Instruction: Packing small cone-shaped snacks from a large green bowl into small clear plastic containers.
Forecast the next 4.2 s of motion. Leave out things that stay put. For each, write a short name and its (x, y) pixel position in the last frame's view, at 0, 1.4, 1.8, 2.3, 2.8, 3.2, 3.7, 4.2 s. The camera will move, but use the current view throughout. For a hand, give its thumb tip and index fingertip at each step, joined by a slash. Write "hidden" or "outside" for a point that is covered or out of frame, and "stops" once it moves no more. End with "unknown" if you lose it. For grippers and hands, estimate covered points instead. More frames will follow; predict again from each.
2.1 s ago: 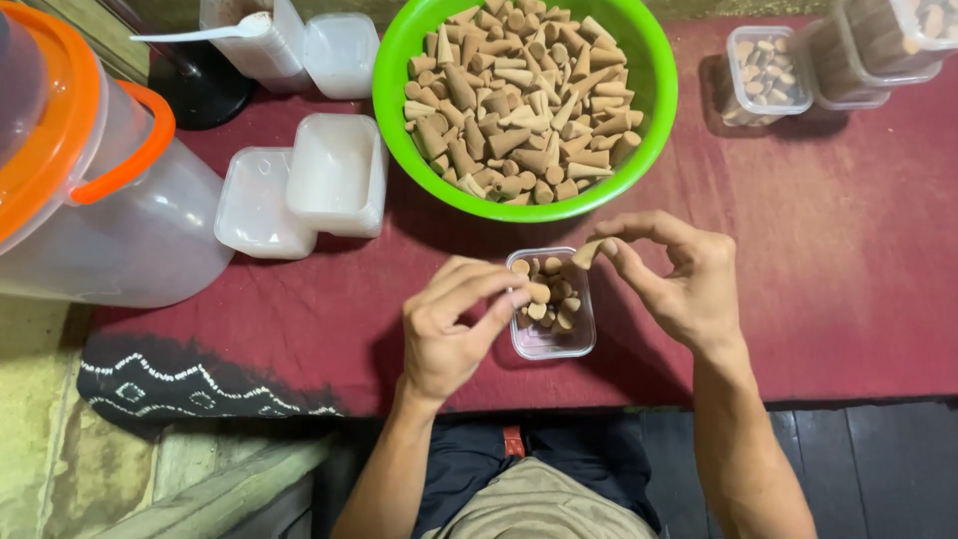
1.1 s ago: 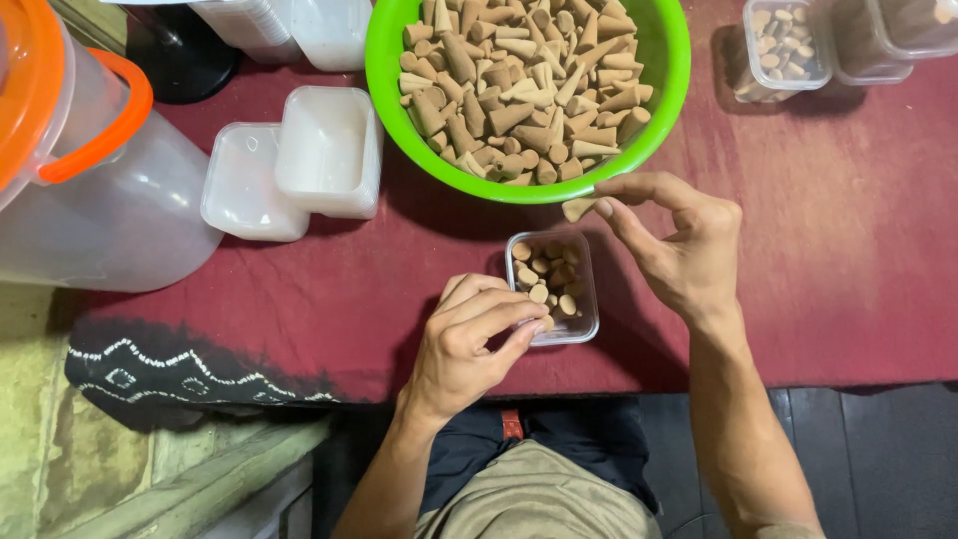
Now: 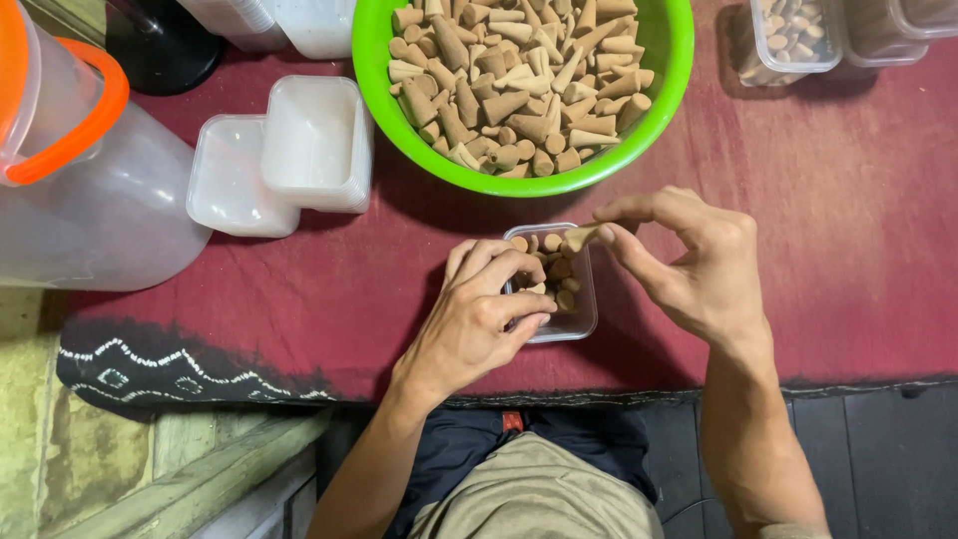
pale tan cone snack: (579, 237) (601, 268) (583, 284) (549, 312) (539, 317) (535, 306) (534, 309) (525, 312)
left hand: (540, 315)/(547, 310) (538, 319)/(546, 307) (537, 304)/(539, 291) (533, 321)/(536, 312) (526, 322)/(526, 313) (529, 311)/(529, 311) (528, 310)/(530, 310) (506, 296)/(503, 266)
right hand: (604, 225)/(600, 216) (624, 262)/(621, 255) (611, 282)/(608, 277) (575, 309)/(569, 302) (562, 311)/(556, 312) (586, 288)/(584, 289) (542, 318)/(544, 297) (537, 321)/(536, 305)

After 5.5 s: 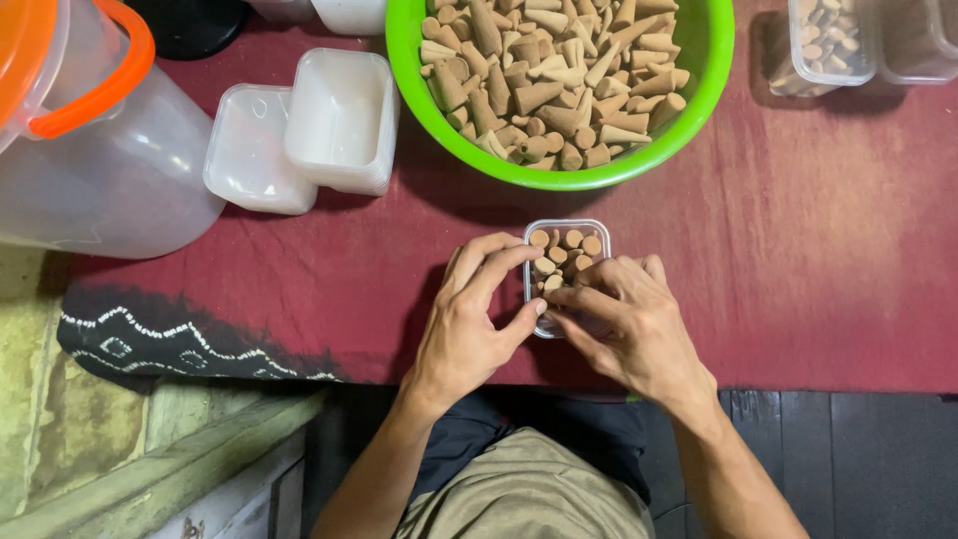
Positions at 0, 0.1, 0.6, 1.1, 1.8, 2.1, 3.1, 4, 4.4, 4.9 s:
left hand: (540, 306)/(540, 253) (539, 306)/(540, 253) (535, 301)/(535, 265) (534, 312)/(556, 236) (534, 321)/(566, 215) (540, 314)/(575, 211) (526, 293)/(549, 223) (524, 292)/(538, 224) stops
right hand: (558, 315)/(558, 304) (556, 314)/(558, 303) (592, 314)/(585, 303) (604, 330)/(605, 332) (567, 346)/(572, 326) (567, 347)/(569, 328) (556, 352)/(542, 330) (542, 345)/(528, 321) (546, 346)/(534, 332) (552, 344)/(538, 323)

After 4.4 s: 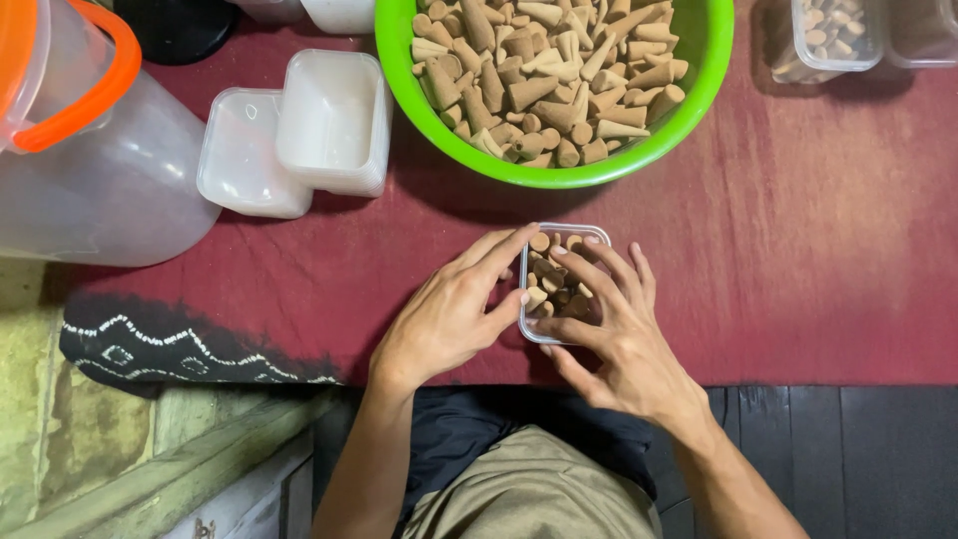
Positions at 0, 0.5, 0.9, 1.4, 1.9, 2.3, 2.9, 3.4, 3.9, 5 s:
left hand: (525, 296)/(536, 224) (524, 295)/(537, 223) (524, 297)/(535, 224) (526, 296)/(535, 224) (515, 250)/(521, 207) (539, 167)/(540, 156) (573, 100)/(578, 71) (537, 29)/(548, 13) outside outside
right hand: (547, 347)/(535, 334) (553, 345)/(539, 324) (558, 347)/(550, 331) (564, 351)/(560, 336) (626, 274)/(628, 243) (654, 135)/(650, 116) (608, 79)/(607, 60) (587, 74)/(583, 61) (564, 68)/(561, 48) (503, 109)/(512, 113)

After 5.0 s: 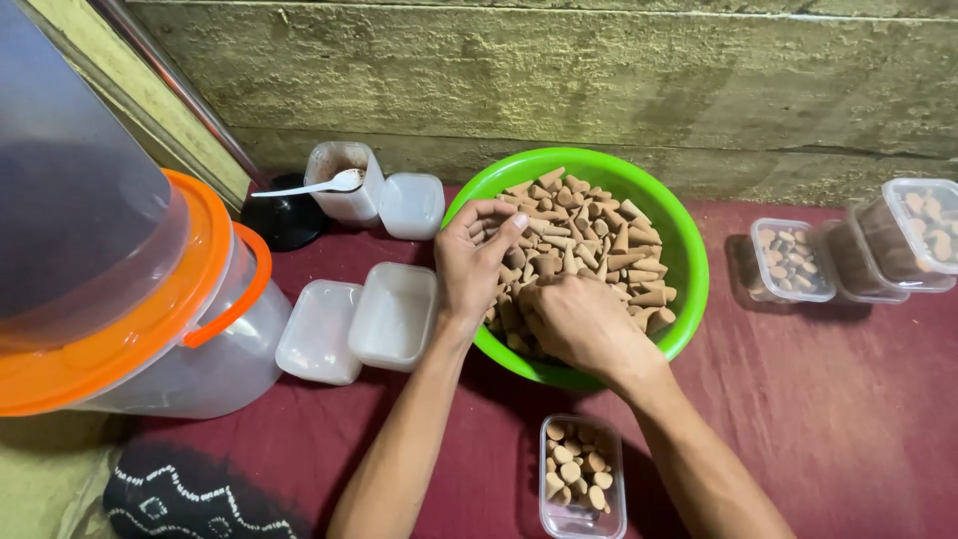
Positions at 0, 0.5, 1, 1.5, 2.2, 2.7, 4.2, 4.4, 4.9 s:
light brown cone snack: hidden hidden hidden hidden (569, 299) (589, 242) (641, 467) (624, 495) (602, 500)
tan cone snack: hidden hidden hidden hidden hidden (553, 234) (569, 501) (571, 512) (568, 512)
left hand: (523, 215)/(512, 209) (544, 240)/(553, 227) (546, 234)/(541, 221) (542, 230)/(535, 219) (535, 227)/(531, 219) (554, 246)/(553, 218) (571, 503)/(571, 487) (572, 515)/(575, 508) (567, 517)/(568, 508)
right hand: (532, 316)/(538, 318) (600, 239)/(598, 232) (593, 297)/(590, 293) (570, 333)/(575, 333) (588, 303)/(588, 294) (596, 249)/(592, 230) (635, 473)/(646, 449) (621, 504)/(633, 486) (610, 507)/(614, 491)

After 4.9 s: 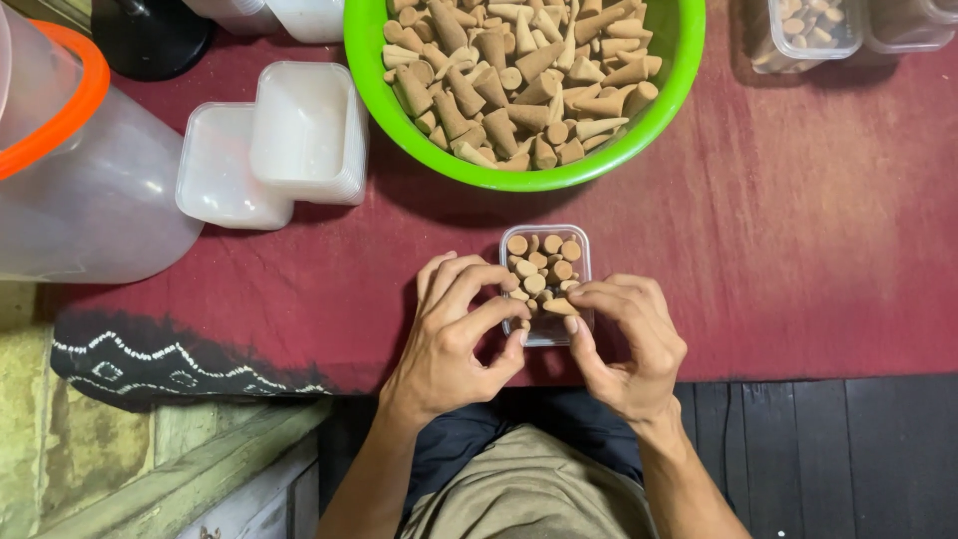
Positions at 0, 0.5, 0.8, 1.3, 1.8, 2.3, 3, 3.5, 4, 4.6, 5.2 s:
light brown cone snack: (560, 307) (546, 291) (546, 281) (547, 291) (546, 298) (550, 300) (544, 314) (525, 315) (526, 314) hidden hidden
left hand: (524, 329)/(523, 319) (520, 320)/(527, 312) (515, 311)/(519, 301) (516, 309)/(518, 306) (523, 332)/(520, 313) (539, 330)/(520, 307) (532, 333)/(521, 313) (518, 323)/(515, 312) (524, 327)/(516, 310) (550, 353)/(557, 283) (539, 354)/(549, 288)
right hand: (569, 313)/(572, 297) (559, 300)/(562, 287) (558, 291)/(562, 275) (557, 299)/(564, 283) (559, 305)/(561, 290) (560, 311)/(570, 295) (550, 326)/(547, 316) (530, 337)/(523, 323) (540, 341)/(532, 317) (562, 338)/(574, 322) (546, 351)/(560, 322)

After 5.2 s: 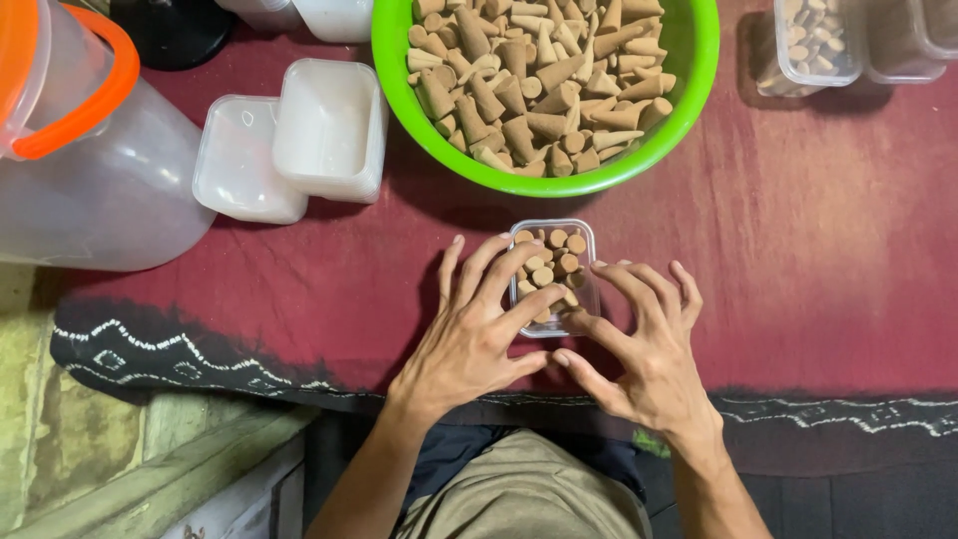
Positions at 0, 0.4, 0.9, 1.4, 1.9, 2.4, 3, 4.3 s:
left hand: (549, 356)/(563, 292) (559, 354)/(566, 292) (561, 351)/(571, 299) (563, 357)/(569, 295) (568, 347)/(567, 295) (556, 349)/(566, 294) (553, 348)/(560, 295) (541, 347)/(558, 295)
right hand: (558, 352)/(572, 325) (537, 348)/(564, 318) (537, 346)/(562, 315) (539, 348)/(560, 317) (548, 341)/(565, 311) (554, 342)/(566, 310) (593, 310)/(599, 303) (584, 318)/(599, 315)

